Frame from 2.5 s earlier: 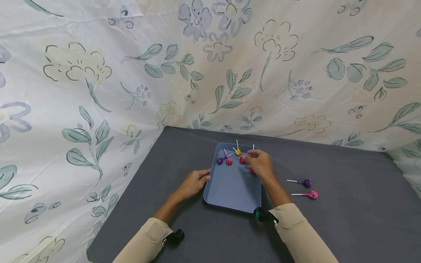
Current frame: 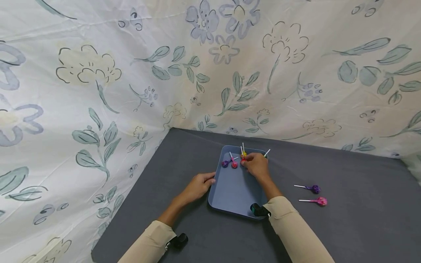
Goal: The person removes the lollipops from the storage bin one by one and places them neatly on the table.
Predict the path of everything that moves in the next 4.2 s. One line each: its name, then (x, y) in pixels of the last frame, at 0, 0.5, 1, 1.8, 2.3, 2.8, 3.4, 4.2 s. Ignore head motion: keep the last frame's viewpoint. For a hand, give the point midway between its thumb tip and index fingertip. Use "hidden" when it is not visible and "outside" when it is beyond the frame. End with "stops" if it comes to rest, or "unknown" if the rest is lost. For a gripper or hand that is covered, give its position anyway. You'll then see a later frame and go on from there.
red lollipop: (243, 158) (244, 158) (244, 160) (249, 160) (254, 165) (263, 169) (278, 177) (292, 187)
right hand: (245, 161) (245, 162) (246, 163) (252, 160) (257, 164) (267, 168) (282, 176) (296, 187)

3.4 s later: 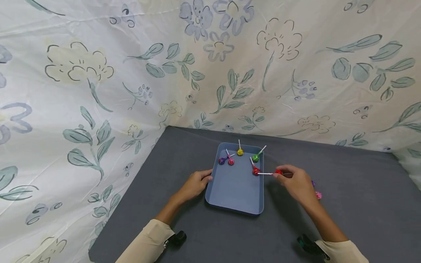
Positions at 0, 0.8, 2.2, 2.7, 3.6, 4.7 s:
red lollipop: (274, 173) (288, 183) (306, 202) (314, 208) (316, 209) (310, 214)
right hand: (277, 173) (291, 182) (310, 198) (319, 202) stops

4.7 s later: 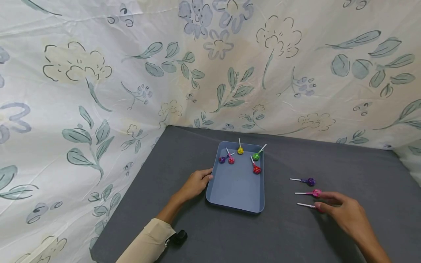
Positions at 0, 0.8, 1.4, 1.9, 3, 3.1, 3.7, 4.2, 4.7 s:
right hand: (320, 198) (304, 183) (287, 177) (276, 172) (256, 166) (255, 166) (250, 160) (245, 155) (241, 152)

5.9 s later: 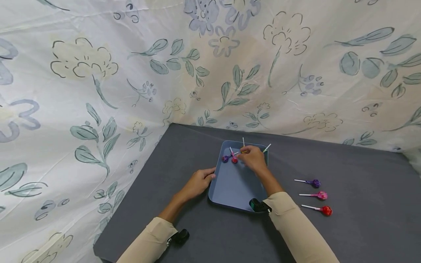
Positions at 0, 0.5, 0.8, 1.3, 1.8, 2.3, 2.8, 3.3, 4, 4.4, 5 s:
pink lollipop: (234, 158) (234, 158) (233, 158) (233, 156) (236, 153) (239, 153) (248, 160) (261, 170) (282, 183) (290, 191) (301, 200)
right hand: (240, 153) (237, 156) (237, 156) (235, 159) (236, 157) (242, 156) (252, 160) (265, 169) (285, 182) (293, 189) (305, 200)

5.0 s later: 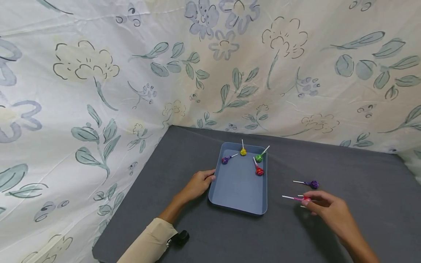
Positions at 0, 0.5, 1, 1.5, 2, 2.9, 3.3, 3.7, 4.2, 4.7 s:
pink lollipop: (300, 199) (312, 202) (319, 206) (322, 212) (320, 218) (321, 223) (317, 222) stops
right hand: (304, 199) (313, 203) (322, 208) (327, 215) (326, 220) (328, 221) (329, 214) (322, 204) (312, 200) (300, 193)

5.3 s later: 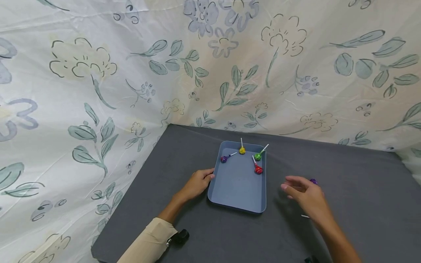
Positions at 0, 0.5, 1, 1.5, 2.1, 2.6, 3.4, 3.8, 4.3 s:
dark red lollipop: (257, 167) (257, 167) (257, 167) (257, 167) (256, 165) (250, 165) (245, 166) stops
right hand: (285, 182) (272, 176) (263, 170) (257, 165) (253, 163) (250, 163) (249, 163) (250, 164) (251, 166)

